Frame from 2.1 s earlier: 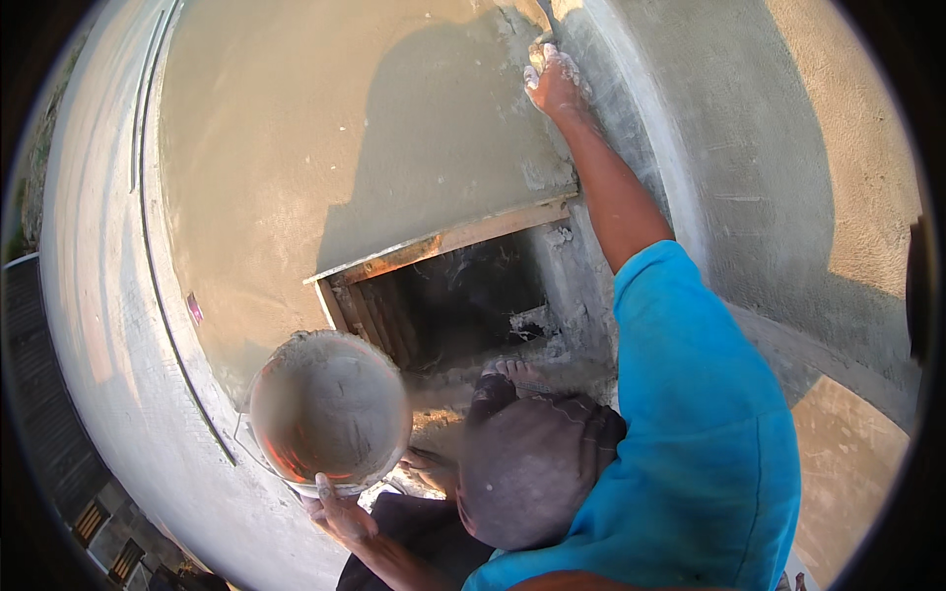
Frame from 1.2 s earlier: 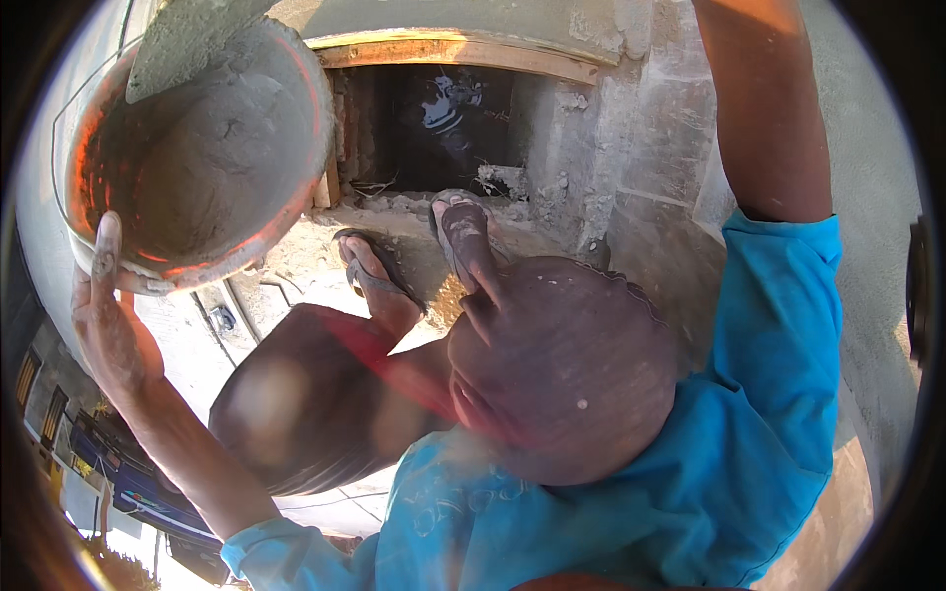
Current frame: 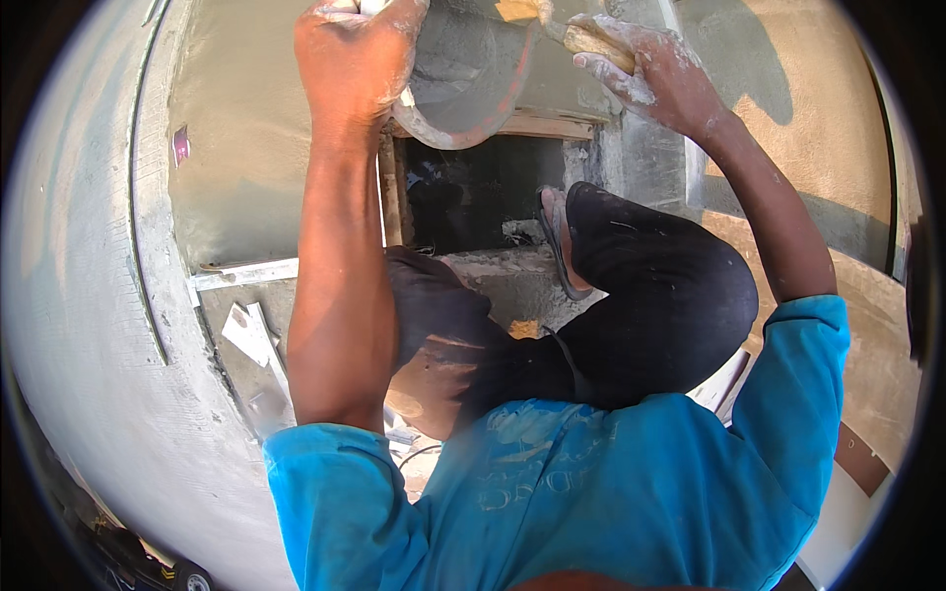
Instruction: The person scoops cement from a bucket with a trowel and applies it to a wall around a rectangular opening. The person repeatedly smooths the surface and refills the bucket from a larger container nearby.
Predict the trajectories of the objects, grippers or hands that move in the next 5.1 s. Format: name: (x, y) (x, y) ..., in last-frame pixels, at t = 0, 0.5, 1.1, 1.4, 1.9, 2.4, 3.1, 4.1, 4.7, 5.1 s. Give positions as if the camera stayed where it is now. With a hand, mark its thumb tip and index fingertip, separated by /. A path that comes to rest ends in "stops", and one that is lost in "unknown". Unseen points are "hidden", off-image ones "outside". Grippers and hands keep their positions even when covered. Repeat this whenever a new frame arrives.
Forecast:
cement-coated orange bucket: (461, 62) (460, 52) (409, 24) (384, 46) (346, 81) (363, 66) (383, 35) (291, 103) (320, 90) (355, 72)
wooden-handled metal trowel: (544, 21) (499, 77) (489, 47) outside outside outside (426, 91) outside outside outside
left hand: (410, 4)/outside outside (345, 18)/(327, 10) (308, 55)/(319, 51) (273, 103)/(265, 92) (301, 82)/(285, 71) (344, 49)/(318, 20) (207, 122)/(212, 123) (229, 101)/(237, 99) (287, 91)/(264, 79)
right hand: (589, 77)/(585, 28) (552, 134)/(545, 90) (565, 59)/(536, 72) (619, 6)/(605, 10) outside outside (467, 88)/(445, 100) outside outside outside

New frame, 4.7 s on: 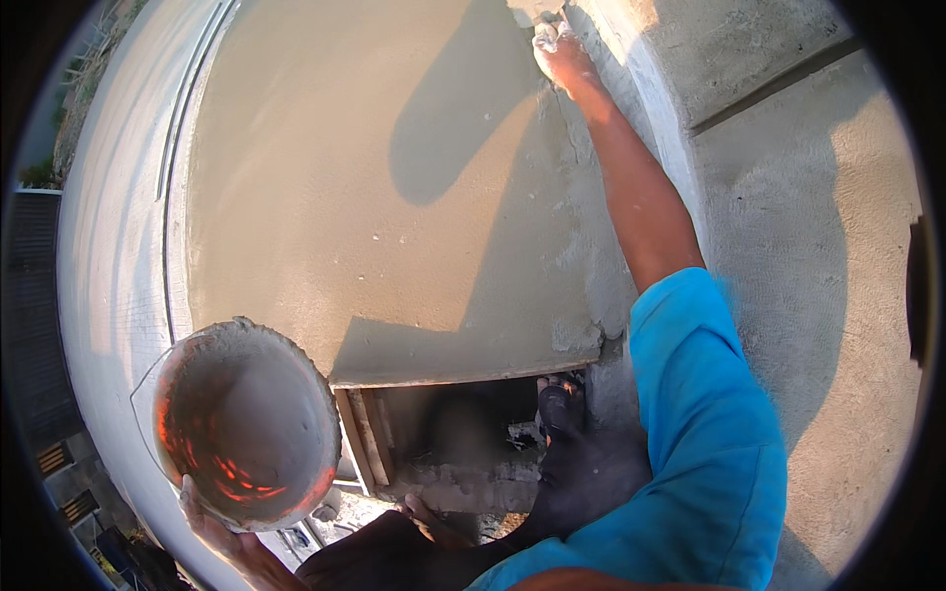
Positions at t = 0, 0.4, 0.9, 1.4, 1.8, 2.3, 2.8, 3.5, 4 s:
wooden-handled metal trowel: (544, 13) (285, 344) (317, 412) (309, 454) (508, 151) (601, 52) (546, 56) (523, 32) (557, 98)
left hand: (184, 481)/(192, 457) (209, 484)/(198, 453) (231, 460)/(201, 431) (220, 437)/(211, 416) (202, 457)/(205, 445) (199, 456)/(200, 443) (199, 453)/(200, 438) (190, 476)/(193, 456) (169, 483)/(179, 471)
right hand: (532, 36)/(557, 32) (353, 369)/(338, 320) (365, 444)/(360, 408) (338, 440)/(346, 469) (520, 200)/(521, 191) (580, 58)/(617, 39) (561, 49)/(576, 43) (526, 41)/(538, 34) (551, 118)/(563, 102)

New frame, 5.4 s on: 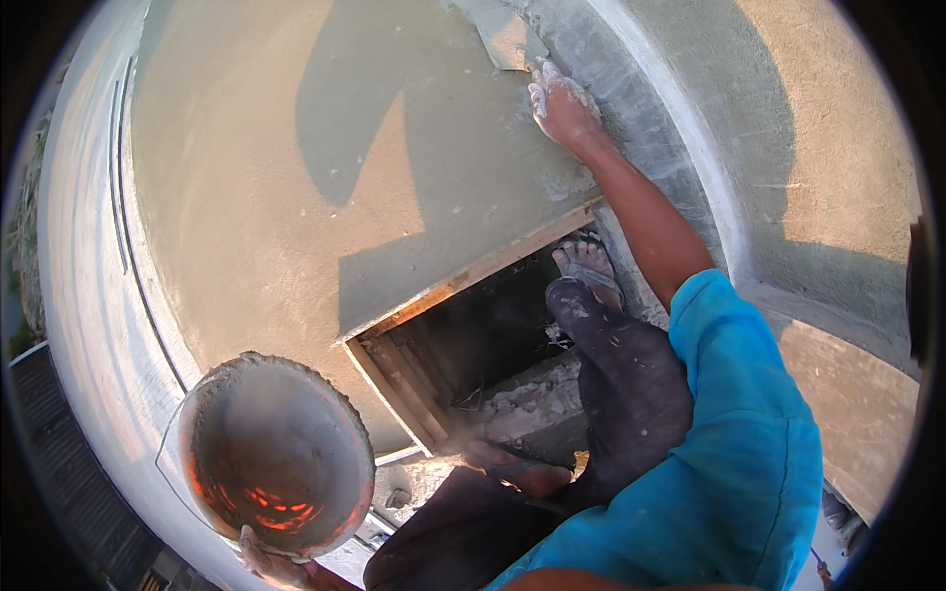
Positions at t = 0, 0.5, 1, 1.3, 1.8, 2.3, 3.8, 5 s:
cement-coated orange bucket: (278, 454) (274, 450) (273, 451) (276, 448) (282, 454) (264, 463) outside (51, 421)
wooden-handled metal trowel: (519, 59) (485, 57) (469, 18) (533, 92) (488, 110) outside (170, 527) (131, 457)
left hand: (238, 532)/(240, 514) (239, 528)/(240, 513) (240, 527)/(245, 508) (241, 524)/(245, 509) (253, 524)/(239, 502) (277, 506)/(254, 485) outside (59, 451)/(62, 446)
right hand: (538, 90)/(547, 64) (505, 99)/(511, 71) (477, 48)/(488, 26) (549, 139)/(553, 107) (525, 159)/(535, 122) outside (214, 574)/(202, 544) (138, 474)/(146, 478)

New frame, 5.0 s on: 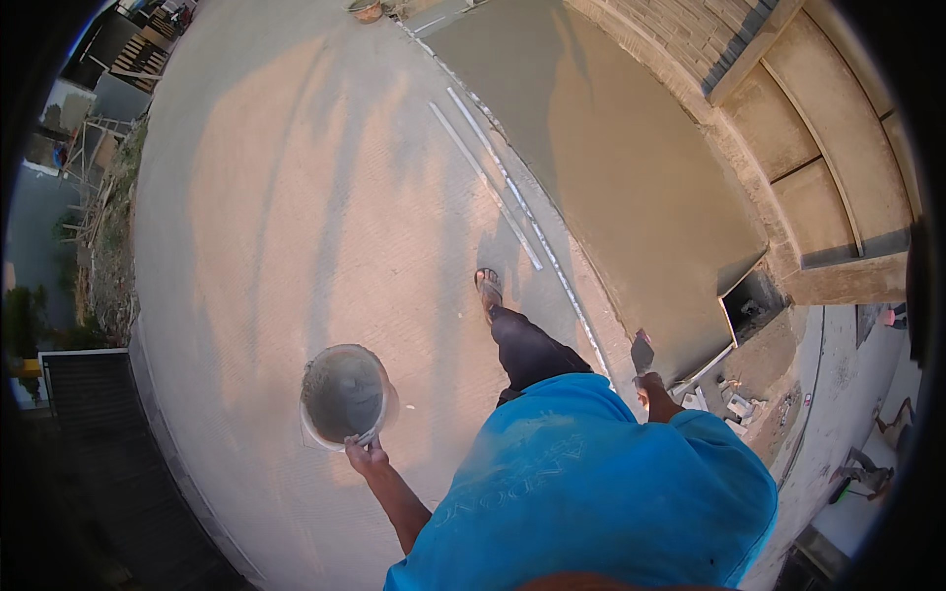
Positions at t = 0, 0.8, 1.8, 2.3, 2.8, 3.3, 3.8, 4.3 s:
cement-coated orange bucket: (347, 396) (283, 196) (261, 141) (282, 99) (315, 73) (422, 12) (479, 1) outside
wooden-handled metal trowel: (641, 362) (517, 117) (473, 113) (468, 152) (487, 143) (445, 0) (473, 3) (500, 3)
left hand: (348, 439)/(352, 434) (264, 216)/(270, 221) (254, 160)/(247, 158) (268, 118)/(266, 118) (289, 83)/(291, 87) (393, 17)/(398, 16) outside outside
right hand: (633, 383)/(635, 386) (502, 130)/(517, 130) (460, 122)/(464, 132) (454, 157)/(451, 165) (473, 144)/(471, 155) (441, 6)/(458, 13) (472, 12)/(479, 8) (482, 9)/(501, 13)

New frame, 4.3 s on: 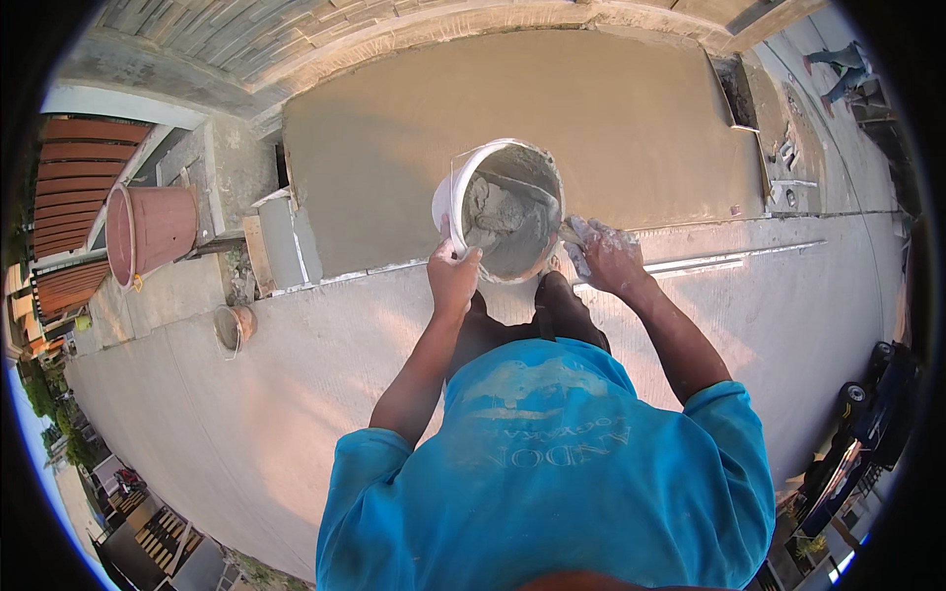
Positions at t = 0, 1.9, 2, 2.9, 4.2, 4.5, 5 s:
cement-coated orange bucket: (503, 210) (504, 259) (499, 255) (526, 274) (404, 318) (368, 298) (308, 290)
wooden-handled metal trowel: (544, 211) (571, 190) (577, 193) (587, 240) (443, 294) (405, 289) (328, 305)
left hand: (476, 253)/(472, 240) (504, 289)/(480, 255) (499, 293)/(475, 257) (434, 484)/(429, 473) (366, 477)/(370, 478) (320, 468)/(324, 467) (204, 290)/(207, 287)
right hand: (568, 255)/(574, 227) (546, 222)/(548, 215) (550, 229)/(552, 223) (564, 250)/(563, 253) (427, 287)/(431, 289) (388, 286)/(398, 286) (323, 306)/(325, 308)

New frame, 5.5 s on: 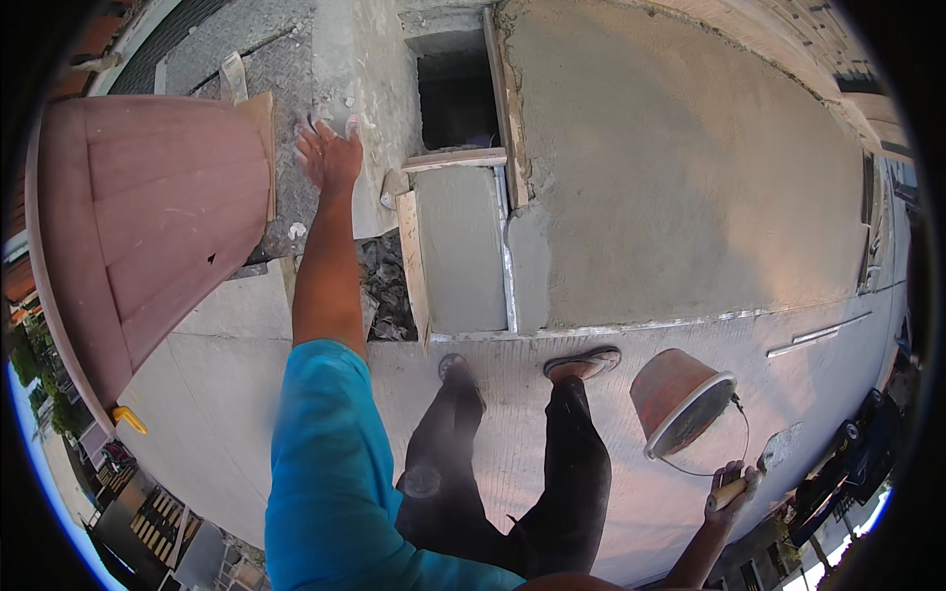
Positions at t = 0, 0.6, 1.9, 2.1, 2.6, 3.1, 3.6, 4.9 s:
cement-coated orange bucket: (681, 402) (722, 315) (701, 131) (728, 136) (773, 134) (782, 121) (765, 117) (756, 122)
wooden-handled metal trowel: (763, 461) (810, 401) (768, 178) (787, 207) (815, 175) (830, 157) (815, 168) (769, 158)
left hand: (351, 128)/(314, 122) (351, 124)/(320, 115) (315, 145)/(291, 144) (311, 85)/(297, 90) (690, 5)/outside (697, 2)/outside outside (691, 2)/outside
right hand: (750, 469)/(748, 467) (796, 407)/(790, 407) (748, 180)/(742, 181) (763, 198)/(759, 200) (797, 162)/(794, 164) (818, 146)/(815, 151) (804, 157)/(799, 161) (756, 162)/(758, 174)

